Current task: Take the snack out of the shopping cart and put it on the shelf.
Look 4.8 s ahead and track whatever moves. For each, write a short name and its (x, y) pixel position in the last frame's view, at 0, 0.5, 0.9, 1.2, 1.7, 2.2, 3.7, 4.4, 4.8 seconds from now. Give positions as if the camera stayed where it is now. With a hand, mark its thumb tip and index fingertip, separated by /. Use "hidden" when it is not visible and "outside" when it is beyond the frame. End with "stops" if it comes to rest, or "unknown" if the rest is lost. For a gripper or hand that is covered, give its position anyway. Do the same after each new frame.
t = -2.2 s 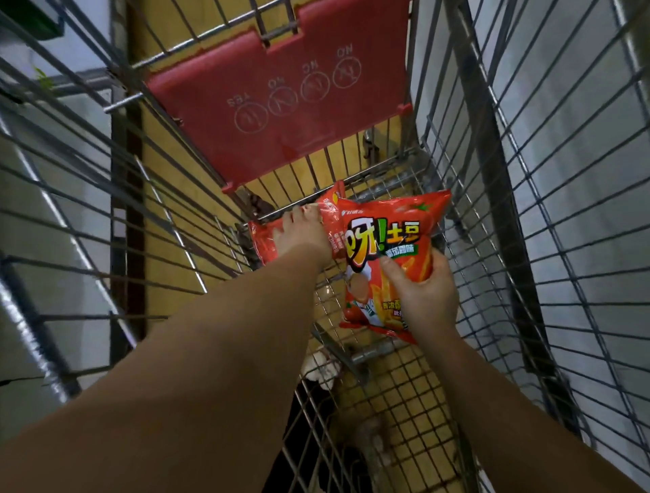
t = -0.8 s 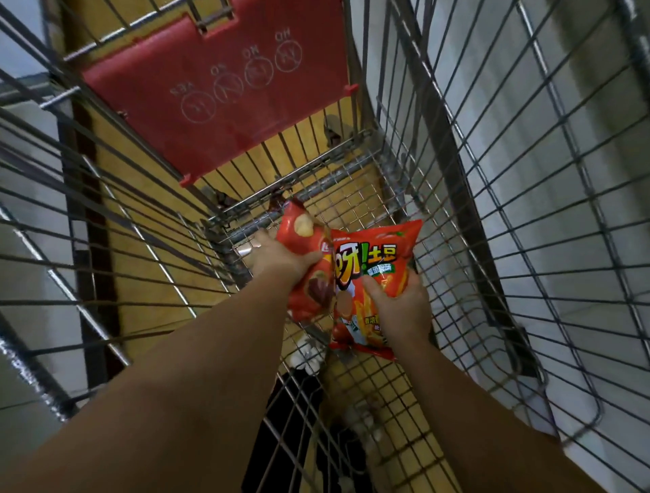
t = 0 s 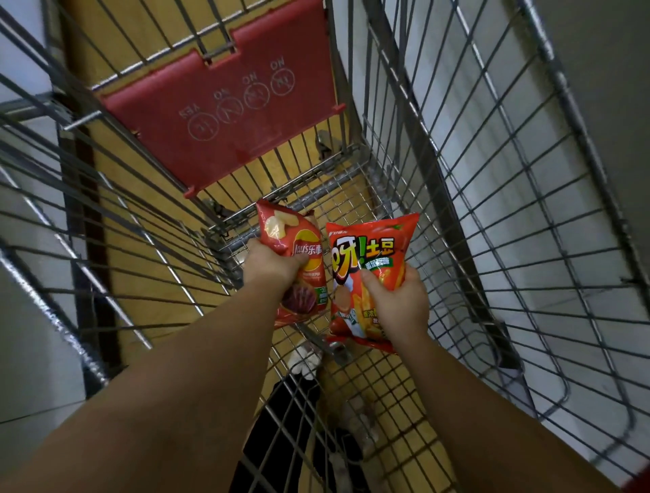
red tomato potato stick bag: (366, 282) (375, 247) hidden hidden hidden hidden hidden hidden hidden
red Lay's chip bag: (297, 264) (263, 245) hidden hidden hidden hidden hidden hidden hidden
left hand: (308, 251)/(268, 243) (292, 227)/(200, 204) unknown
right hand: (362, 269)/(384, 267) (360, 231)/(413, 208) unknown

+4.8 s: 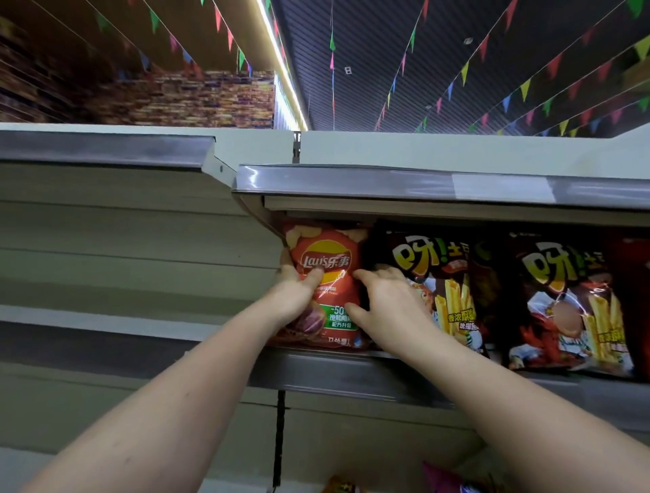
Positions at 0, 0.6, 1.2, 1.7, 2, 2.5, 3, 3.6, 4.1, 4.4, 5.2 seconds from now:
left hand: (321, 263)/(299, 267) (317, 272)/(288, 254) (336, 337)/(319, 307) outside outside outside outside outside outside outside outside
right hand: (341, 295)/(350, 260) (356, 305)/(356, 275) (452, 392)/(440, 355) outside outside outside outside outside outside outside outside

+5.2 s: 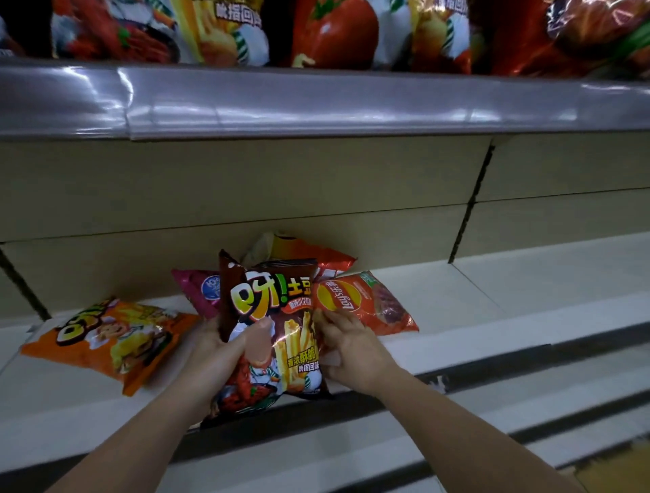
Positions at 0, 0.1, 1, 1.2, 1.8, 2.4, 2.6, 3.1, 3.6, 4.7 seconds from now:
dark brown potato stick bag: (272, 335) (278, 338) (281, 357) (302, 355) (319, 347) (354, 286) (388, 274) (551, 279) outside outside
red Lay's chip bag: (361, 303) (361, 303) (362, 317) (372, 322) (384, 322) (428, 267) (472, 263) outside outside outside
left hand: (270, 320)/(260, 313) (274, 322)/(265, 311) (306, 328)/(271, 338) (321, 328)/(294, 339) (330, 322)/(305, 331) (375, 256)/(338, 258) (404, 248)/(359, 242) (607, 257)/(543, 243) outside outside
right hand: (319, 362)/(312, 311) (329, 355)/(320, 303) (356, 312)/(339, 280) (360, 318)/(360, 290) (372, 321)/(361, 303) (427, 250)/(439, 239) (476, 245)/(493, 240) outside outside outside

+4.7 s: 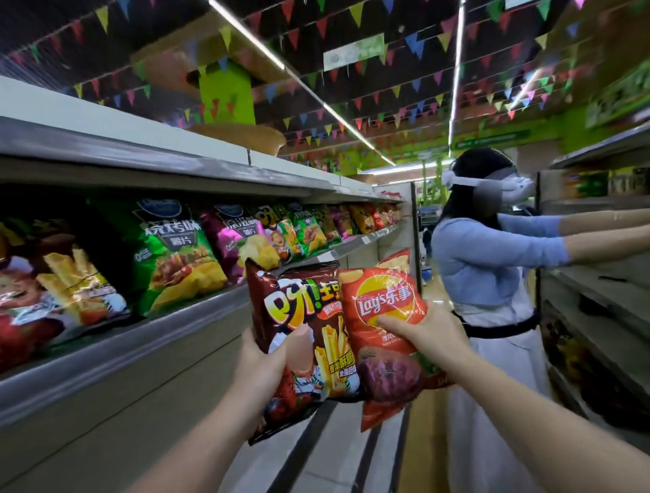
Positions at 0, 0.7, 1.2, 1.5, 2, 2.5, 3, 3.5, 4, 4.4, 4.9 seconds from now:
dark brown potato stick bag: (303, 344) (369, 267) (357, 234) (348, 223) (332, 225) (327, 228) (327, 228) (324, 227) (344, 222) hidden hidden
red Lay's chip bag: (388, 335) (404, 269) (385, 236) (375, 225) (353, 224) (340, 224) (342, 224) (342, 223) (364, 218) hidden hidden
left hand: (305, 326)/(278, 318) (381, 253)/(350, 260) (367, 219)/(344, 227) (356, 205)/(337, 222) (329, 215)/(326, 221) (321, 226)/(327, 228) (330, 221)/(319, 210) (333, 230)/(321, 214) (350, 235)/(345, 228) (331, 279)/(328, 270) (254, 398)/(261, 377)
right hand: (371, 320)/(392, 314) (397, 256)/(403, 254) (379, 227)/(384, 229) (367, 216)/(375, 222) (344, 213)/(348, 218) (336, 215)/(337, 218) (337, 217)/(341, 209) (337, 219)/(333, 216) (347, 226)/(338, 225) (337, 287)/(338, 287) (270, 391)/(284, 376)

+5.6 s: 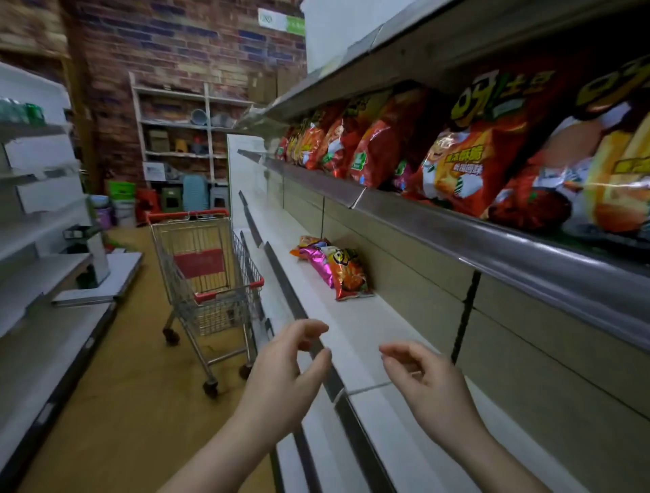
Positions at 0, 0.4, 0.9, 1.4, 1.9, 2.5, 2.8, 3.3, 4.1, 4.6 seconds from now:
magenta chip bag: (319, 264) (319, 264) (319, 264) (319, 264) (317, 256) (326, 256) (326, 255) (342, 269) (357, 349) (363, 390)
orange and white potato stick bag: (347, 273) (347, 273) (347, 273) (347, 273) (337, 274) (337, 272) (350, 265) (360, 287) (331, 434) outside
left hand: (332, 342)/(335, 322) (293, 293)/(296, 280) (289, 250)/(293, 243) (317, 254)/(317, 254) (322, 255)/(315, 260) (326, 253)/(330, 262) (325, 255)/(328, 252) (337, 265)/(348, 263) (336, 337)/(375, 325) (308, 336)/(417, 386)
right hand: (380, 359)/(374, 353) (332, 295)/(327, 290) (321, 259)/(317, 254) (347, 262)/(345, 262) (327, 254)/(344, 268) (329, 256)/(341, 265) (341, 250)/(355, 257) (354, 261)/(366, 270) (309, 361)/(329, 414) (259, 444)/outside

